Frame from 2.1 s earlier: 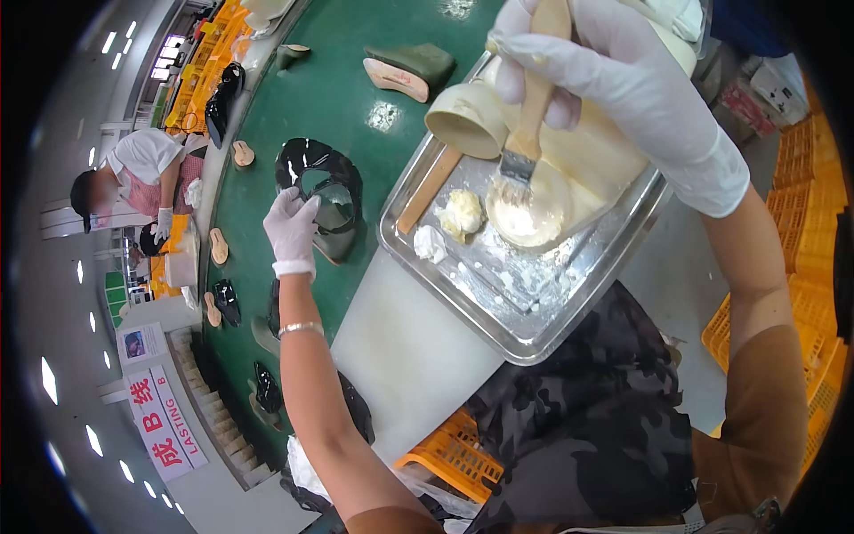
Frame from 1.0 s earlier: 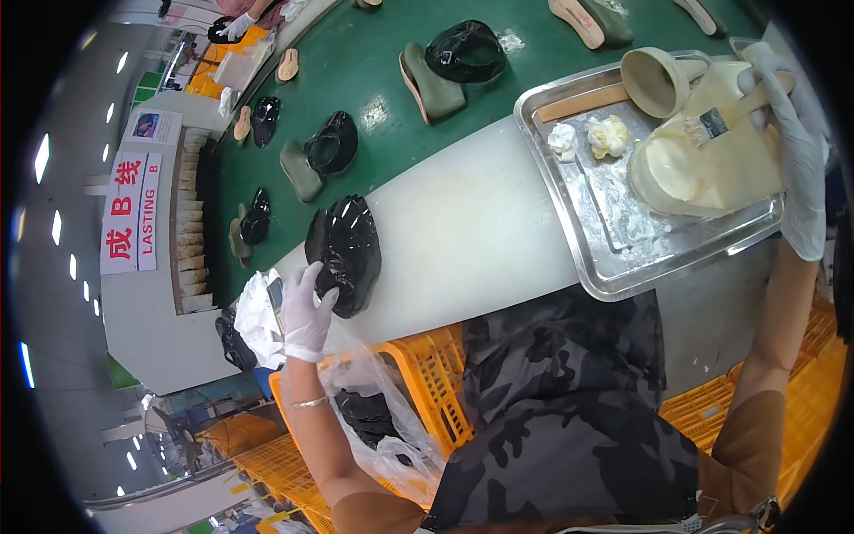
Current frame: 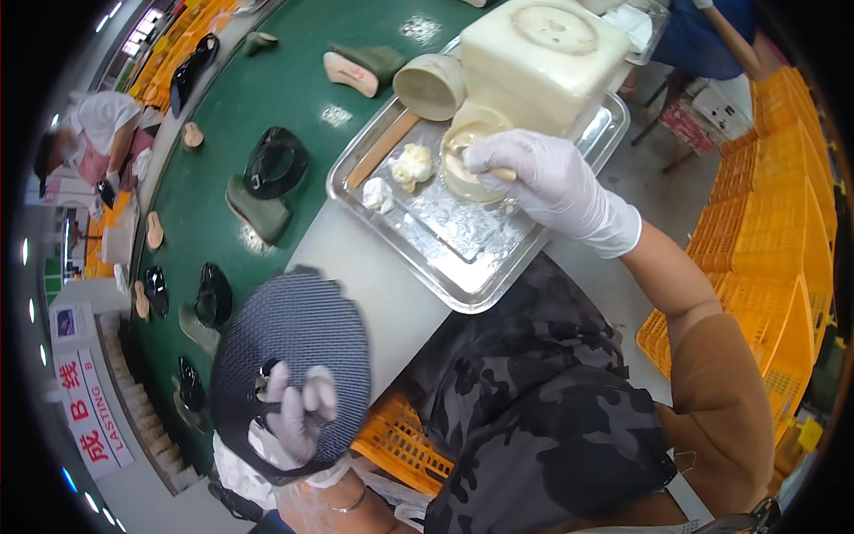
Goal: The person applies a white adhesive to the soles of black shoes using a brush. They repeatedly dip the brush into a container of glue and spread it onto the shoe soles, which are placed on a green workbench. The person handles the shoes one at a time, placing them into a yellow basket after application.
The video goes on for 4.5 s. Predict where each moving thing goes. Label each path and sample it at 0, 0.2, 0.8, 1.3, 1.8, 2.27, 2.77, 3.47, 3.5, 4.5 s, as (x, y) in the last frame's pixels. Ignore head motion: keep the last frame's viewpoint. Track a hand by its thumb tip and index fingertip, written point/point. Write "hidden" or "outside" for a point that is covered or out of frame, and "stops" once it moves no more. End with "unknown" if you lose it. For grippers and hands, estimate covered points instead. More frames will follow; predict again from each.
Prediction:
wooden glue brush: (491, 170) (504, 150) (510, 238) (534, 204) (526, 196) (568, 193) (557, 213) (534, 249) (534, 255) (533, 276)
glossy black shoe upper: (291, 371) (369, 329) (466, 358) (446, 346) (417, 344) (414, 330) (396, 328) (358, 336) (358, 336) (352, 394)
left hand: (290, 398)/(284, 362) (357, 346)/(366, 304) (444, 333)/(468, 323) (432, 343)/(458, 308) (415, 358)/(416, 320) (420, 358)/(396, 312) (424, 352)/(391, 313) (395, 330)/(361, 315) (392, 330)/(360, 313) (359, 351)/(332, 340)
right hand: (490, 171)/(486, 159) (506, 150)/(502, 142) (492, 231)/(467, 204) (505, 238)/(501, 203) (513, 201)/(509, 186) (572, 195)/(556, 171) (561, 191)/(557, 174) (516, 258)/(520, 216) (515, 267)/(519, 225) (511, 305)/(523, 264)

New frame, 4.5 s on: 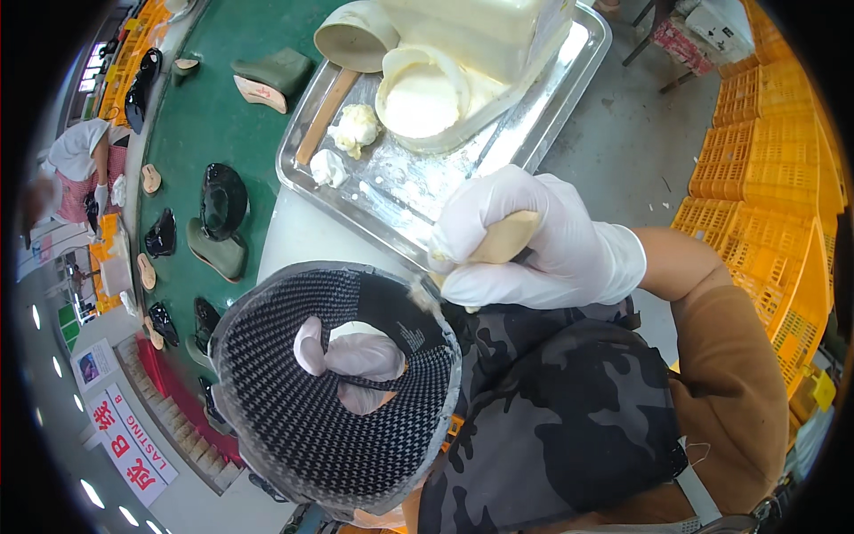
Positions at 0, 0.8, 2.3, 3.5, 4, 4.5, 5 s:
wooden glue brush: (478, 256) outside outside (429, 84) (464, 149) (440, 142) (505, 162)
glossy black shoe upper: (336, 380) (259, 95) (254, 86) stops
glossy black shoe upper: hidden hidden (274, 380) (412, 293) (416, 296) (406, 318) (393, 306)
left hand: (335, 337)/(306, 331) (225, 119)/(223, 113) (280, 407)/(263, 398) (398, 311)/(405, 273) (404, 318)/(415, 269) (397, 334)/(394, 290) (386, 330)/(379, 300)
right hand: (453, 296)/(463, 243) outside outside (416, 112)/(377, 83) (440, 185)/(426, 151) (400, 182)/(407, 143) (493, 163)/(495, 138)

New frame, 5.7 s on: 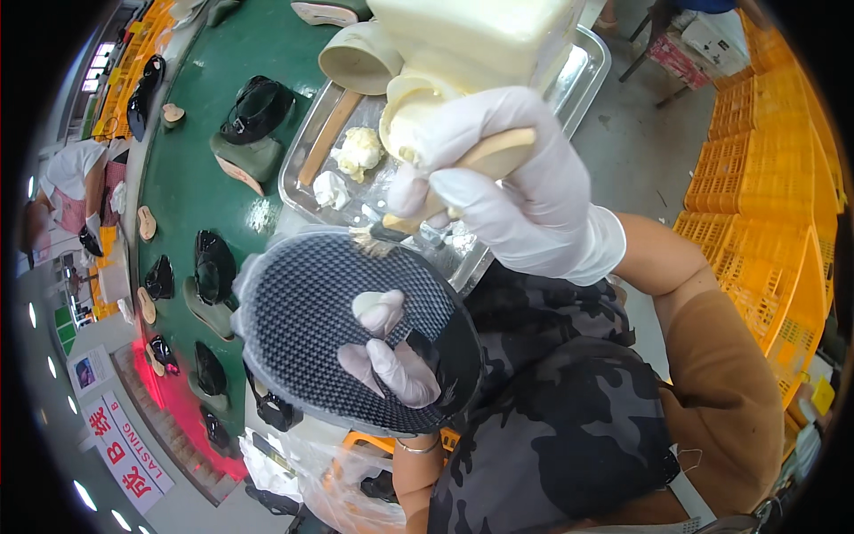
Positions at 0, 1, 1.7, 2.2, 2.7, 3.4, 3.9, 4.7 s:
wooden glue brush: (447, 190) (474, 262) (448, 247) (415, 5) (406, 15) (417, 24) (443, 64) (425, 132)
glossy black shoe upper: (358, 334) (350, 382) (340, 384) (280, 236) (282, 13) (321, 13) stops
left hand: (373, 347)/(357, 326) (366, 366)/(327, 329) (347, 363)/(327, 318) (269, 259)/(267, 238) (256, 34)/(250, 23) (274, 47)/(274, 35) (260, 424)/(240, 406) (270, 420)/(253, 391)
right hand: (449, 181)/(443, 144) (449, 280)/(453, 240) (425, 271)/(431, 231) (383, 9)/(384, 6) (403, 39)/(387, 22) (409, 43)/(407, 32) outside (429, 144)/(412, 127)

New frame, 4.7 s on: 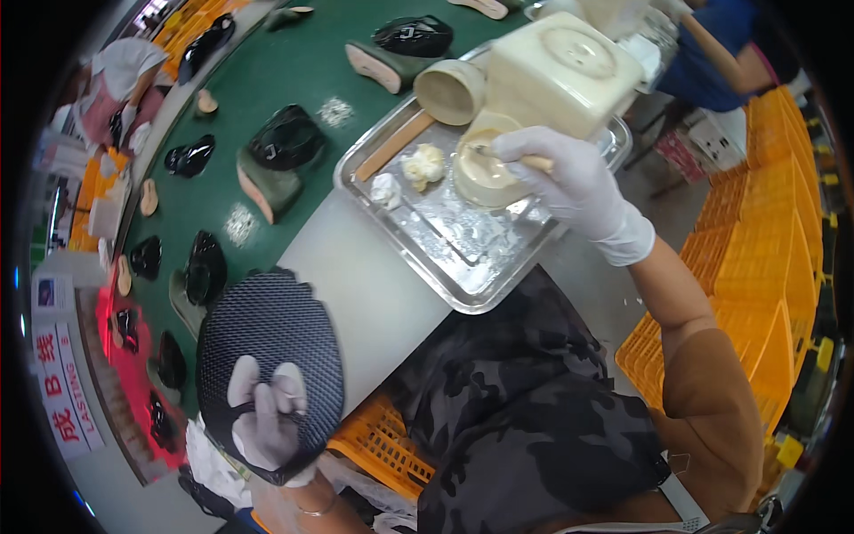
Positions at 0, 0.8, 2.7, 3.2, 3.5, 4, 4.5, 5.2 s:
wooden glue brush: (514, 158) (553, 182) (541, 210) (545, 236) (537, 217) (527, 249) (545, 292) (498, 248)
glossy black shoe upper: (270, 371) (459, 324) (389, 328) (361, 318) (366, 324) (351, 346) (343, 385) (338, 364)
left hand: (262, 389)/(250, 353) (449, 303)/(474, 287) (405, 351)/(371, 305) (394, 333)/(356, 311) (400, 335)/(352, 325) (393, 336)/(351, 336) (399, 354)/(355, 347) (386, 344)/(340, 336)
right hand: (513, 168)/(507, 151) (536, 204)/(510, 177) (555, 200)/(541, 179) (564, 212)/(551, 199) (555, 204)/(548, 182) (514, 253)/(517, 226) (546, 283)/(533, 257) (487, 257)/(494, 228)

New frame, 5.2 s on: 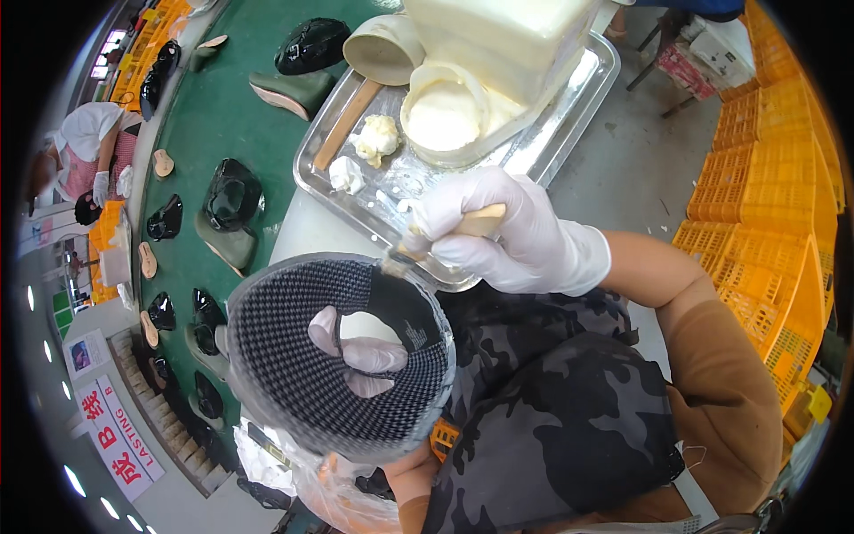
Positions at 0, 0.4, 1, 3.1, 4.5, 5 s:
wooden glue brush: (443, 238) (468, 27) (453, 9) (507, 2) (438, 165) (456, 196)
glossy black shoe upper: (339, 356) (316, 262) outside (330, 34) stops
stack of black shoe uppers: hidden hidden hidden (397, 467) (414, 471) (416, 471)
clear plastic bag: (342, 494) (342, 494) (342, 494) (342, 494) (362, 492) (365, 489)
left hand: (366, 342)/(314, 346) (345, 300)/(302, 279) (277, 15)/(265, 1) (372, 488)/(370, 484) (410, 472)/(376, 473) (416, 476)/(395, 474)
right hand: (432, 251)/(433, 216) (463, 22)/outside (462, 9)/outside outside (497, 80)/(490, 64) (570, 164)/(574, 124)

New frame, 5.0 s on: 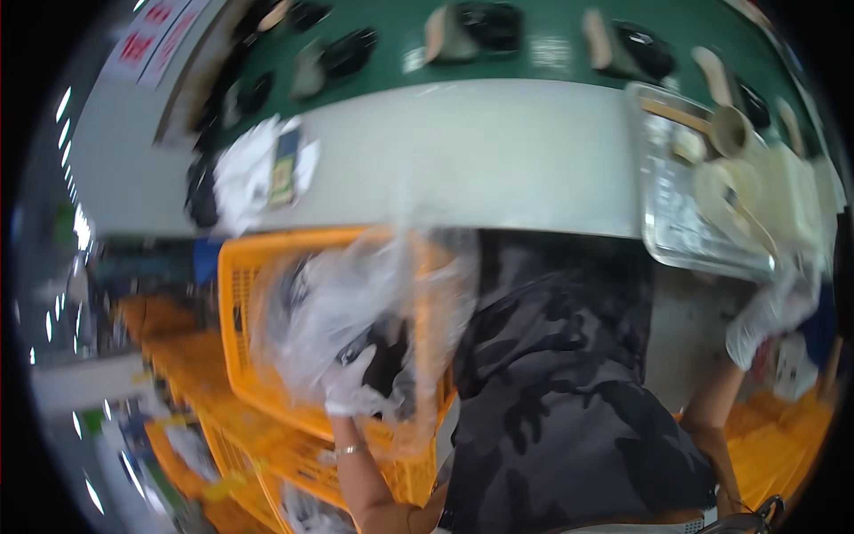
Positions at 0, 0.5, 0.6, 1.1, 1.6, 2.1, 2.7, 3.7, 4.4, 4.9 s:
stack of black shoe uppers: (378, 350) (361, 368) (365, 372) (260, 378) (264, 192) (394, 156) (411, 161) (349, 177) (363, 162) (363, 160)
clear plastic bag: (380, 307) (355, 340) (362, 327) (388, 315) (412, 332) stops
left hand: (375, 353)/(351, 331) (381, 385)/(336, 345) (383, 395)/(338, 352) (255, 421)/(243, 391) (225, 229)/(239, 201) (384, 198)/(384, 196) (332, 219)/(304, 190) (397, 244)/(378, 208) (373, 206)/(356, 182) (376, 194)/(363, 173)
right hand: (786, 263)/(797, 254) (345, 307)/(323, 293) (321, 275)/(318, 266) (360, 250)/(352, 245) (403, 281)/(375, 248) (486, 200)/(473, 147) (516, 200)/(515, 174) (363, 135)/(367, 115) (589, 157)/(588, 131) (655, 128)/(658, 122)

